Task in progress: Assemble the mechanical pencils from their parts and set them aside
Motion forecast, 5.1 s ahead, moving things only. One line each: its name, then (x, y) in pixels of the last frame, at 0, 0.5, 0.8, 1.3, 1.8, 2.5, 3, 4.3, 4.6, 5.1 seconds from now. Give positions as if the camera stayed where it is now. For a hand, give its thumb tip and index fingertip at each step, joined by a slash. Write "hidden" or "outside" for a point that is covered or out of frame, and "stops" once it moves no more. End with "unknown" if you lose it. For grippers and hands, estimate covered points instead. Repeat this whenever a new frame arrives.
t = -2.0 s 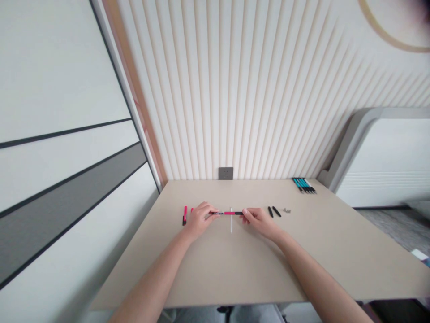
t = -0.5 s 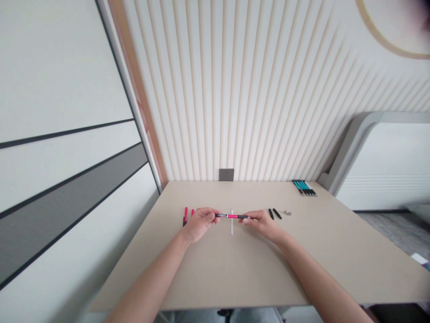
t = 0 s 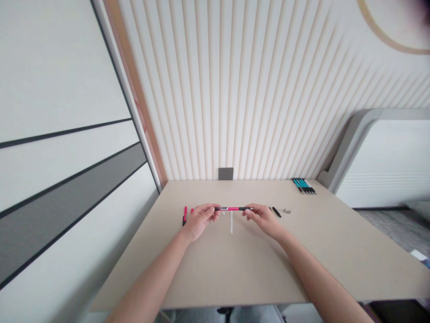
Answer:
pink and black mechanical pencil: (232, 209) (232, 210) (231, 209) (231, 211) (231, 210) (226, 214) (224, 215) (224, 202) (227, 204) (230, 208)
left hand: (215, 209)/(220, 208) (213, 210)/(221, 209) (214, 208)/(221, 208) (218, 212)/(219, 209) (218, 212)/(219, 210) (216, 208)/(214, 199) (215, 206)/(214, 201) (213, 205)/(211, 202) (216, 207)/(213, 205) (218, 213)/(217, 211)
right hand: (246, 212)/(243, 216) (246, 211)/(243, 212) (246, 211)/(244, 216) (243, 217)/(241, 212) (243, 214)/(242, 211) (237, 219)/(240, 235) (232, 222)/(234, 238) (262, 198)/(260, 200) (250, 205)/(247, 204) (248, 207)/(245, 207)

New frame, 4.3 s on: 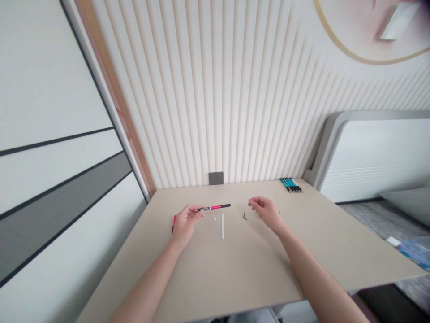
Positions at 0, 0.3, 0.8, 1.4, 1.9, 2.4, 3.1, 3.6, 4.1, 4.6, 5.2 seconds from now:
pink and black mechanical pencil: (214, 207) (217, 209) (220, 214) (219, 216) (219, 215) (217, 216) (220, 230) (222, 233) (223, 235) (224, 231) (224, 231)
small silver pencil tip: hidden (237, 208) (237, 210) (237, 211) (236, 213) (230, 227) (219, 252) (222, 256) (225, 259) (224, 254) (225, 254)
left hand: (203, 212)/(201, 209) (205, 214)/(203, 212) (209, 220)/(208, 217) (207, 218)/(207, 217) (206, 218)/(206, 217) (205, 214)/(203, 207) (222, 225)/(224, 220) (225, 228)/(225, 223) (226, 229)/(227, 227) (225, 229)/(227, 228) (225, 231)/(226, 230)
right hand: (251, 201)/(250, 202) (240, 209)/(237, 208) (237, 211)/(236, 210) (235, 214)/(235, 221) (238, 213)/(237, 217) (232, 221)/(237, 237) (223, 234)/(223, 206) (220, 248)/(224, 207) (220, 248)/(221, 211) (221, 241)/(225, 207) (221, 240)/(225, 207)

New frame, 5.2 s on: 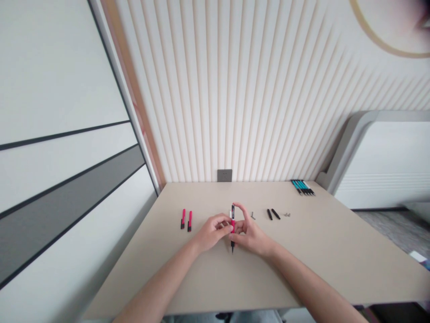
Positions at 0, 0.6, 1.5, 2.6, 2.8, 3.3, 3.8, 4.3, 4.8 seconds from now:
pink and black mechanical pencil: (232, 228) (222, 208) (292, 187) stops
left hand: (234, 228)/(234, 228) (222, 210)/(223, 208) (227, 227)/(231, 227) (227, 227)/(232, 228) (228, 227)/(233, 228) (228, 227)/(233, 228) (228, 228)/(233, 229) (228, 228)/(233, 229) (222, 222)/(227, 222)
right hand: (230, 237)/(234, 205) (232, 224)/(229, 221) (298, 195)/(299, 198) (300, 193)/(302, 193) (300, 194)/(300, 196) (301, 194)/(299, 193) (301, 194)/(300, 194) (303, 194)/(301, 196) (303, 195)/(303, 191)

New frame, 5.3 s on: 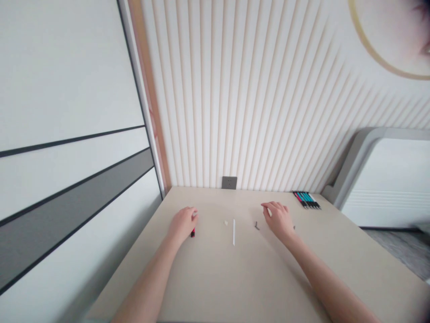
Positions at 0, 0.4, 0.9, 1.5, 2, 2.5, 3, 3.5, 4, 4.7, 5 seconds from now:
pink pencil barrel with black clip: (193, 232) (199, 220) (216, 223) (222, 224) (222, 226) (227, 218) (227, 222) (222, 214) stops
left hand: (196, 216)/(197, 213) (200, 222)/(200, 219) (215, 224)/(219, 225) (224, 227)/(227, 226) (226, 228)/(230, 225) (221, 222)/(221, 220) (222, 228)/(224, 225) (216, 218)/(217, 217) stops
right hand: (265, 208)/(261, 207) (227, 225)/(228, 222) (231, 222)/(228, 223) (231, 226)/(226, 223) (233, 224)/(228, 224) (240, 218)/(236, 215) (237, 222)/(234, 219) (239, 223)/(235, 224) (235, 238)/(233, 241) (234, 240)/(233, 244) (234, 230)/(232, 232)

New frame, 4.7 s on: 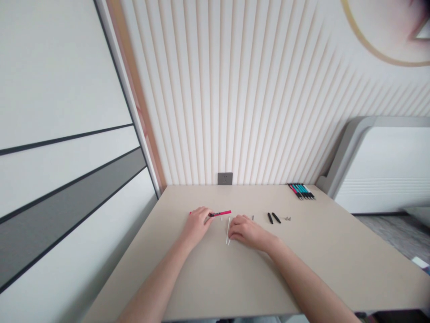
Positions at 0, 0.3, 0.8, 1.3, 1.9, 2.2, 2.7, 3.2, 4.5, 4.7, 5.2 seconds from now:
thin white lead tube: (230, 232) (231, 227) (235, 215) (237, 216) (237, 213) (240, 213) (238, 210) (236, 209) (237, 210) (238, 211) (238, 215)
small metal spring: hidden hidden hidden hidden hidden (254, 221) (254, 221) hidden (245, 208) (244, 210) (243, 215)
right hand: (231, 236)/(230, 240) (230, 227)/(229, 229) (240, 215)/(237, 217) (238, 218)/(231, 206) (241, 212)/(239, 214) (245, 210)/(243, 205) (251, 203)/(248, 208) (253, 217)/(253, 220) (247, 209)/(243, 208) (245, 211)/(242, 209) (245, 209)/(239, 207)

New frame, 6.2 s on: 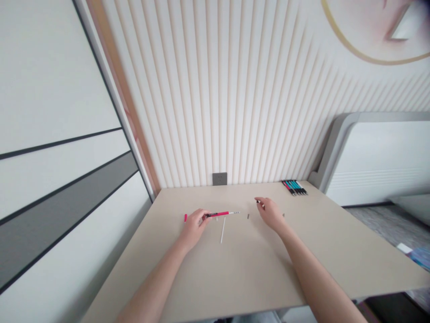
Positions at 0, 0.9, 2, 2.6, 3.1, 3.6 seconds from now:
black pencil grip section: (260, 203) (236, 212) (236, 214) stops
right hand: (259, 204)/(255, 200) (240, 214)/(239, 210) (239, 216)/(237, 214) (237, 215)/(237, 223) (238, 215)/(239, 222) (261, 204)/(260, 206)

